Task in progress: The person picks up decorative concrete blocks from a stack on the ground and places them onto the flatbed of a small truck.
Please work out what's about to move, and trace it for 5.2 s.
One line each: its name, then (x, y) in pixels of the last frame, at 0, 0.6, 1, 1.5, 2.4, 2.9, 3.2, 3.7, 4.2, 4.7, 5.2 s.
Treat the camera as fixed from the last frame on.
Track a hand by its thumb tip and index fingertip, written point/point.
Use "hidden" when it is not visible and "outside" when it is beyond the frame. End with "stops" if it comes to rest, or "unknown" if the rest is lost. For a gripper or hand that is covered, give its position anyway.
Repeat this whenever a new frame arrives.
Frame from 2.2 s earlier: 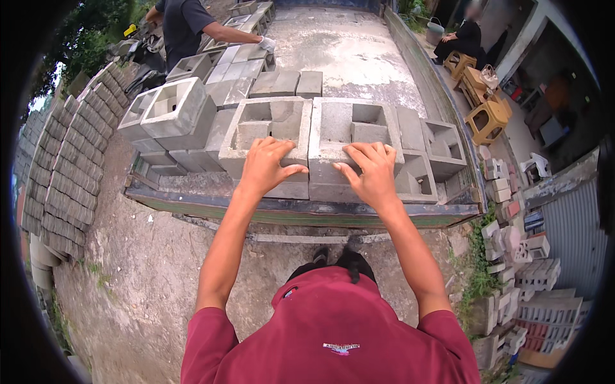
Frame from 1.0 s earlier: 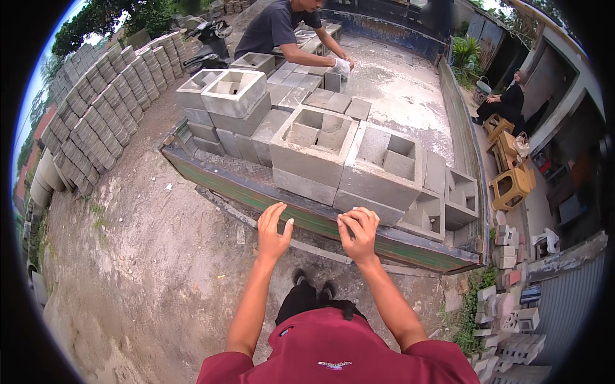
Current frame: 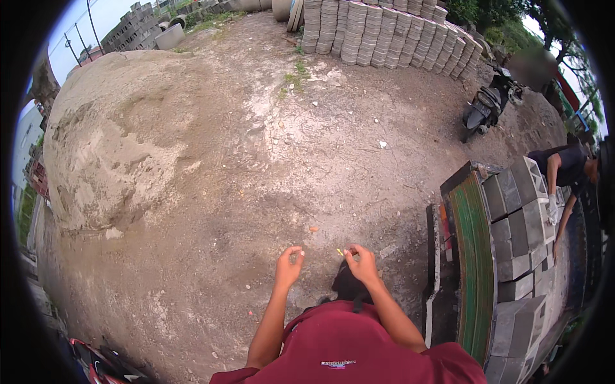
left hand: (303, 254)/(300, 250) (257, 130)/(255, 132) (229, 97)/(228, 98) (214, 69)/(213, 71) (208, 31)/(208, 34) (204, 25)/(203, 27) (202, 16)/(201, 18) (195, 15)/(195, 17) (193, 15)/(192, 17) (191, 10)/(191, 11) (186, 9)/(186, 10)
right hand: (347, 252)/(350, 248) (285, 124)/(287, 123) (256, 86)/(258, 86) (234, 60)/(237, 61) (220, 25)/(222, 26) (214, 17)/(215, 18) (211, 11)/(212, 11) (203, 10)/(204, 10) (199, 11)/(201, 12) (196, 7)/(197, 8) (191, 7)/(191, 7)

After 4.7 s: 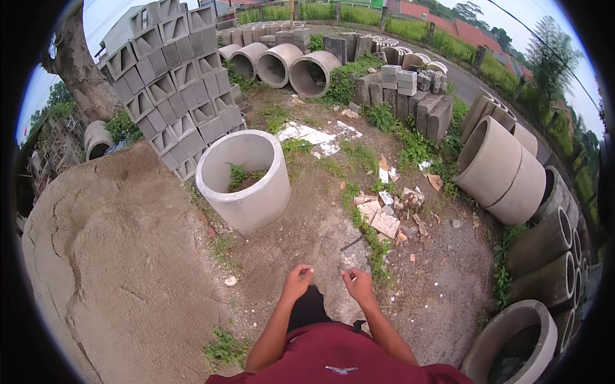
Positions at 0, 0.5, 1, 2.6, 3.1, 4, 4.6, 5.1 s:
left hand: (312, 270)/(311, 268) (314, 157)/(311, 158) (308, 121)/(306, 124) (268, 67)/(267, 70) (248, 65)/(248, 68) (235, 77)/(235, 79) (238, 97)/(240, 103) (237, 94)/(239, 99)
right hand: (343, 273)/(347, 276) (340, 156)/(342, 157) (325, 107)/(329, 103) (273, 61)/(274, 62) (255, 60)/(255, 60) (233, 69)/(227, 71) (227, 92)/(228, 97) (227, 89)/(231, 95)

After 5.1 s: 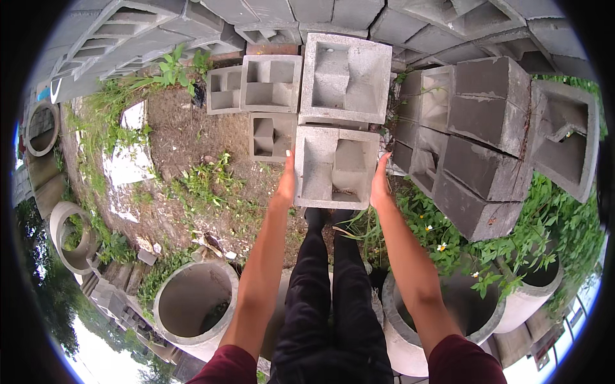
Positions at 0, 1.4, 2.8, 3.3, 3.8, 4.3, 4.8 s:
square gray decorative concrete block: (335, 168) (90, 350) hidden hidden hidden hidden hidden
left hand: (286, 152)/(294, 150) (106, 330)/(107, 311) (27, 214)/(30, 205) unknown
right hand: (388, 152)/(375, 158) (90, 335)/(81, 298) unknown

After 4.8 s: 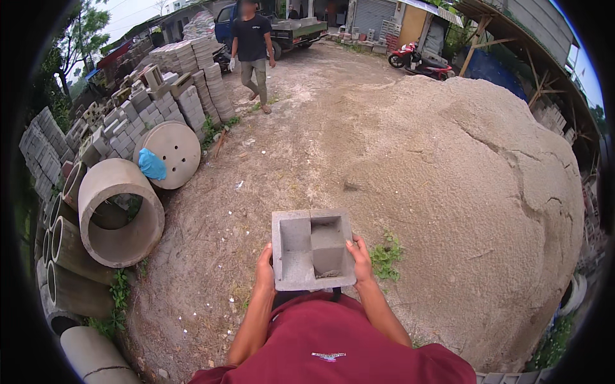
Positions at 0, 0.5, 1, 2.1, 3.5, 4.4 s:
square gray decorative concrete block: (313, 250) (302, 134) (297, 86) (299, 49) (278, 38) (260, 32)
left hand: (268, 245)/(282, 241) (274, 128)/(280, 129) (279, 83)/(282, 87) (289, 46)/(289, 49) (270, 38)/(272, 39) (255, 32)/(255, 33)
right hand: (349, 242)/(347, 234) (329, 129)/(325, 129) (317, 82)/(313, 84) (310, 47)/(308, 48) (283, 35)/(283, 37) (264, 31)/(265, 32)

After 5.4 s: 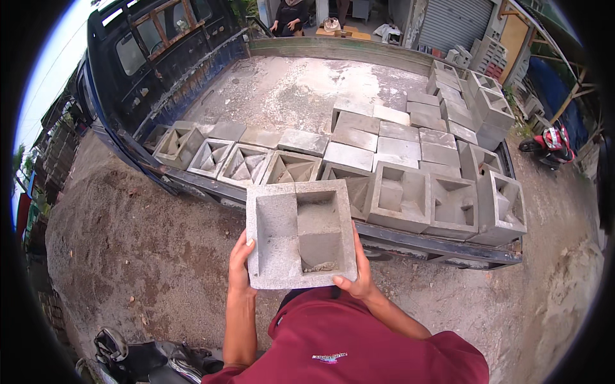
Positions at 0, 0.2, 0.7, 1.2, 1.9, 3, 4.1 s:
square gray decorative concrete block: (301, 234) (297, 185) (323, 115) (365, 83) (384, 95) (384, 107) (385, 106)
left hand: (254, 243)/(259, 226) (257, 208)/(262, 196) (298, 146)/(294, 131) (354, 85)/(348, 86) (376, 87)/(377, 97) (376, 102)/(364, 111) (376, 98)/(371, 109)
right hand: (336, 280)/(352, 223) (333, 225)/(347, 185) (346, 143)/(361, 133) (383, 95)/(390, 96) (397, 94)/(398, 102) (393, 109)/(403, 114) (385, 100)/(391, 106)

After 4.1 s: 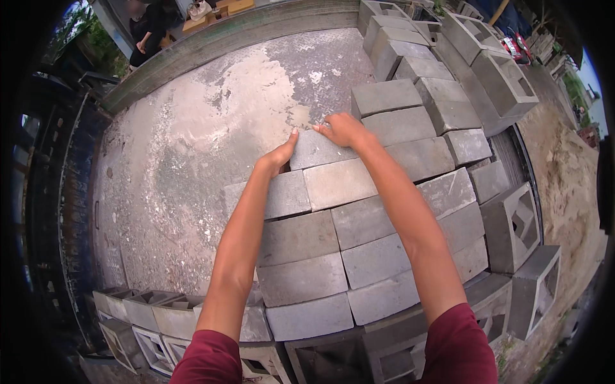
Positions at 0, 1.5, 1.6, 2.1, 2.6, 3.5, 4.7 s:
left hand: (296, 130)/(293, 143) (275, 308)/(266, 293) (291, 342)/(285, 328) outside outside outside unknown
right hand: (313, 126)/(327, 126) (357, 318)/(364, 311) (365, 361)/(369, 358) outside outside outside unknown

